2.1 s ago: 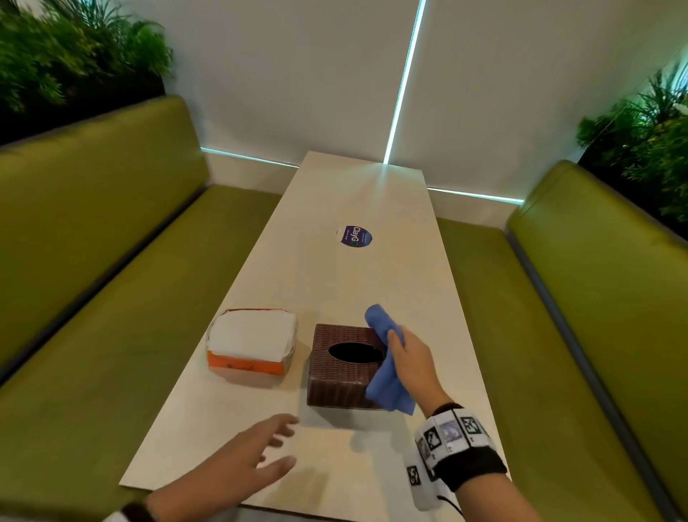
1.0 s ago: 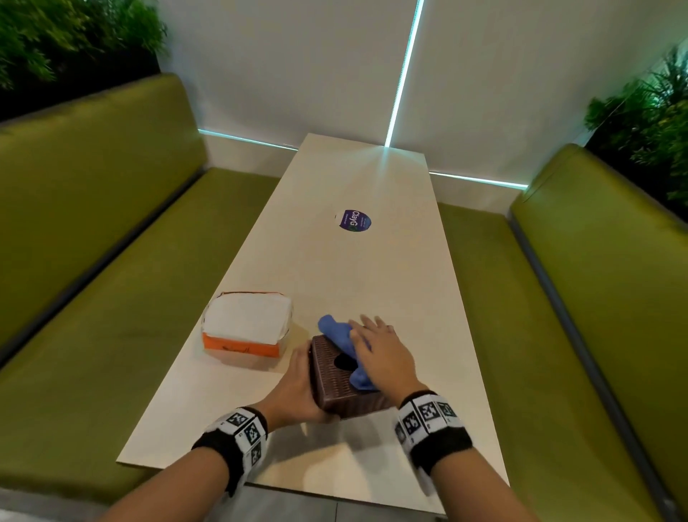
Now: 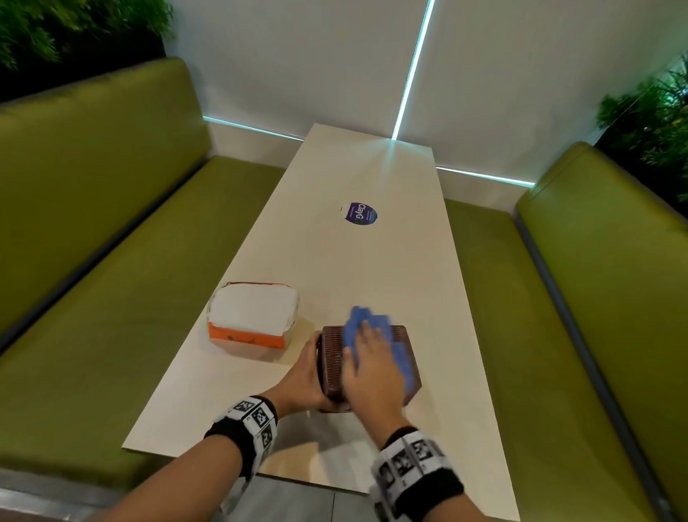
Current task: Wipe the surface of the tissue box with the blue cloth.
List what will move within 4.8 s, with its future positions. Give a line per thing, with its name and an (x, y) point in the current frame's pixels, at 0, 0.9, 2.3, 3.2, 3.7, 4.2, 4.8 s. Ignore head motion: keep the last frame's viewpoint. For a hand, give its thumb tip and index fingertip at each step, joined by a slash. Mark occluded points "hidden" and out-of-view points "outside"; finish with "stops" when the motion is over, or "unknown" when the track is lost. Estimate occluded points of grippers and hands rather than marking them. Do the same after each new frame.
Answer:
blue cloth: (372, 332) (367, 331) (313, 328) (310, 336) (415, 378) (417, 363) (341, 310)
brown woven tissue box: (363, 366) (348, 361) (376, 347) (375, 346) (361, 347) (358, 342) (371, 346)
left hand: (348, 393)/(325, 335) (347, 398)/(322, 328) (352, 397)/(330, 338) (331, 380)/(323, 360) (350, 380)/(328, 327) (344, 379)/(312, 303) (336, 381)/(322, 323)
right hand: (346, 349)/(355, 328) (370, 326)/(365, 315) (312, 351)/(305, 331) (315, 366)/(307, 349) (422, 340)/(404, 343) (406, 323)/(403, 340) (332, 320)/(336, 302)

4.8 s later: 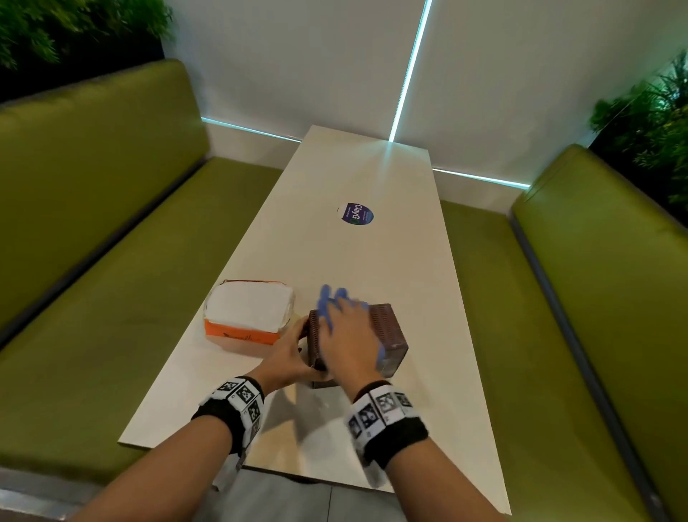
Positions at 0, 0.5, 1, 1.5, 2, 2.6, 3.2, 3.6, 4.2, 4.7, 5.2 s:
blue cloth: (335, 307) (331, 305) (311, 312) (374, 306) (392, 316) (381, 411) (419, 360) (356, 301) (324, 312) (378, 298) (410, 337)
brown woven tissue box: (365, 342) (368, 339) (368, 339) (343, 343) (350, 347) (360, 332) (357, 338) (343, 347) (361, 341) (353, 344) (355, 339)
dark brown tissue box base lid: hidden hidden hidden (345, 372) (353, 373) (365, 345) (355, 362) (348, 374) (353, 370) (357, 368) (359, 362)
left hand: (331, 377)/(318, 320) (330, 370)/(318, 319) (333, 371)/(318, 322) (334, 377)/(319, 318) (338, 386)/(318, 323) (337, 368)/(328, 330) (345, 366)/(333, 312) (349, 378)/(329, 322) (348, 375)/(328, 335) (349, 381)/(327, 321) (346, 379)/(325, 318)
right hand: (326, 316)/(331, 299) (320, 322)/(319, 304) (319, 328)/(314, 309) (372, 318)/(374, 301) (395, 318)/(389, 320) (369, 363)/(359, 352) (390, 362)/(411, 302) (345, 311)/(351, 293) (323, 337)/(327, 319) (377, 301)/(374, 301) (409, 306)/(402, 317)

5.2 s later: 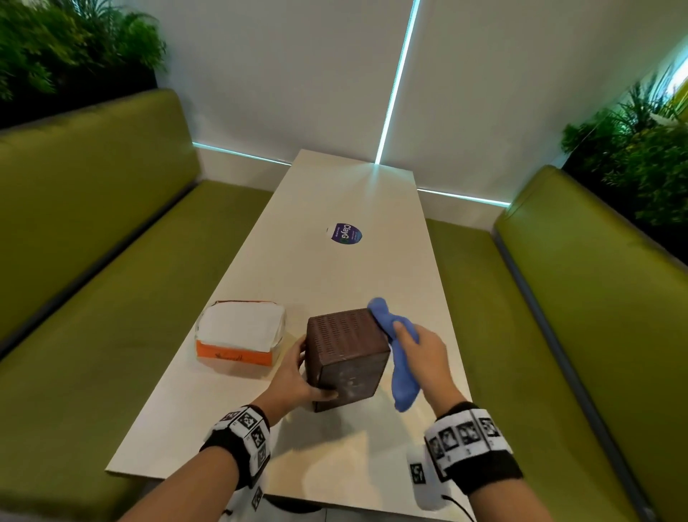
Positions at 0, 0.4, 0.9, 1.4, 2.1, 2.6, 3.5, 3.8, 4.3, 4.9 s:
blue cloth: (399, 353) (384, 425) (414, 429) (375, 320) (321, 328) (314, 336) (403, 419) (404, 377) (355, 311) (362, 309)
brown woven tissue box: (346, 356) (334, 337) (353, 355) (340, 363) (363, 366) (357, 367) (357, 351) (342, 348) (333, 352) (334, 355)
dark brown tissue box base lid: (350, 380) (338, 346) (350, 383) (345, 386) hidden hidden (352, 375) (338, 373) (337, 383) (338, 383)
left hand: (338, 397)/(316, 337) (333, 372)/(321, 339) (319, 387)/(309, 313) (337, 395)/(317, 335) (332, 407)/(318, 346) (329, 410)/(312, 350) (318, 375)/(300, 305) (335, 368)/(321, 311) (343, 372)/(320, 321) (342, 374)/(319, 321)
right hand: (397, 322)/(391, 333) (380, 376)/(378, 359) (373, 405)/(376, 357) (375, 306)/(377, 289) (305, 352)/(304, 339) (317, 353)/(317, 342) (363, 381)/(367, 345) (370, 357)/(395, 310) (359, 304)/(347, 304) (359, 305)/(351, 311)

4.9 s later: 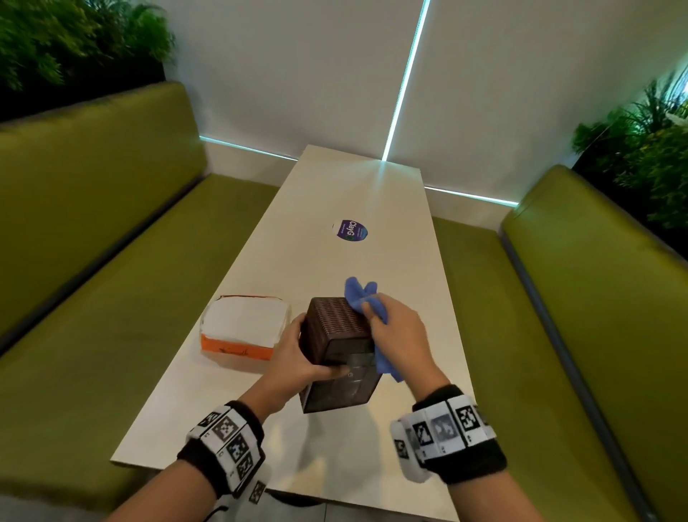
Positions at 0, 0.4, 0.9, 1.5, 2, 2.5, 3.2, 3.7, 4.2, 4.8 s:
blue cloth: (368, 307) (407, 338) (382, 326) (393, 337) (414, 378) (381, 351) (389, 362) (422, 355) (395, 298) (329, 298)
brown woven tissue box: (339, 352) (342, 352) (336, 352) (344, 358) (317, 332) (322, 337) (321, 326) (347, 344) (362, 339) (379, 330)
dark brown tissue box base lid: (342, 380) (345, 374) (338, 375) (346, 373) (317, 340) (326, 340) (319, 331) (341, 363) (367, 360) (355, 347)
left hand: (346, 371)/(324, 318) (339, 373)/(314, 315) (341, 372)/(314, 313) (335, 367)/(328, 327) (304, 335)/(304, 307) (318, 338)/(320, 313) (304, 326)/(310, 312) (302, 344)/(299, 293) (347, 353)/(328, 295) (356, 349)/(337, 293)
right hand: (365, 303)/(356, 309) (404, 301)/(398, 307) (372, 292)/(366, 303) (401, 307)/(381, 296) (417, 338)/(412, 333) (374, 322)/(363, 299) (368, 353)/(378, 306) (393, 366)/(388, 309) (386, 297)/(383, 292) (320, 312)/(319, 296)

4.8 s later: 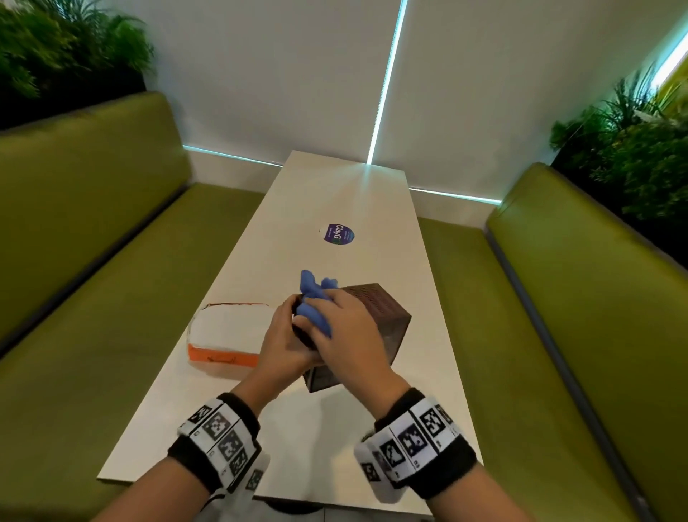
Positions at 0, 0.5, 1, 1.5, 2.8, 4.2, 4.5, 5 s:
blue cloth: (314, 301) (389, 333) (391, 352) (403, 338) (378, 397) (348, 326) (311, 353) (309, 341)
brown woven tissue box: (364, 330) (327, 329) (322, 321) (340, 332) (335, 359) (327, 368) (344, 360) (342, 357)
dark brown tissue box base lid: (341, 349) (331, 338) (322, 320) (340, 330) (334, 344) (326, 358) (346, 350) (344, 346)
left hand: (342, 350)/(321, 296) (303, 339)/(292, 301) (295, 322)/(298, 313) (308, 329)/(310, 329) (325, 394)/(322, 347) (320, 406)/(310, 344) (319, 392)/(304, 347) (320, 395)/(297, 340)
right hand: (305, 316)/(304, 300) (393, 301)/(377, 294) (397, 319)/(379, 307) (413, 311)/(398, 305) (382, 347)/(372, 339) (343, 337)/(339, 326) (303, 387)/(309, 359) (302, 365)/(309, 345)

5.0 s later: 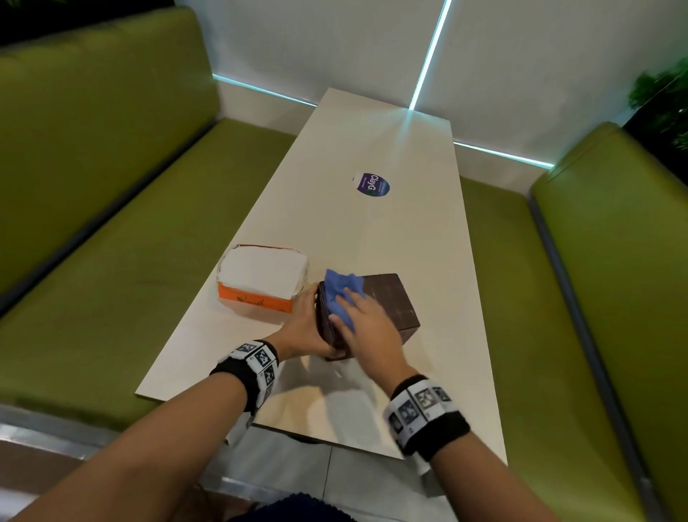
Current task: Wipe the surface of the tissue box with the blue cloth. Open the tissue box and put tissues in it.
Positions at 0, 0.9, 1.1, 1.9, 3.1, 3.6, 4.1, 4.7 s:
blue cloth: (341, 293) (334, 280) (406, 284) (398, 297) (446, 332) (455, 354) stops
brown woven tissue box: (372, 312) (373, 315) (359, 317) (361, 316) (367, 323) (369, 318) (365, 315) (367, 324)
dark brown tissue box base lid: (375, 301) (378, 303) (361, 307) (360, 305) (365, 311) (367, 308) (364, 305) (369, 294)
left hand: (347, 346)/(327, 290) (343, 352)/(320, 286) (345, 356)/(324, 286) (346, 356)/(322, 287) (334, 358)/(328, 286) (333, 351)/(334, 282) (332, 348)/(334, 276) (328, 340)/(328, 275)
right hand: (331, 316)/(339, 296) (326, 300)/(331, 284) (392, 294)/(397, 281) (372, 323)/(386, 301) (430, 313)/(427, 314) (391, 342)/(408, 271) (386, 356)/(379, 272) (392, 322)/(379, 284)

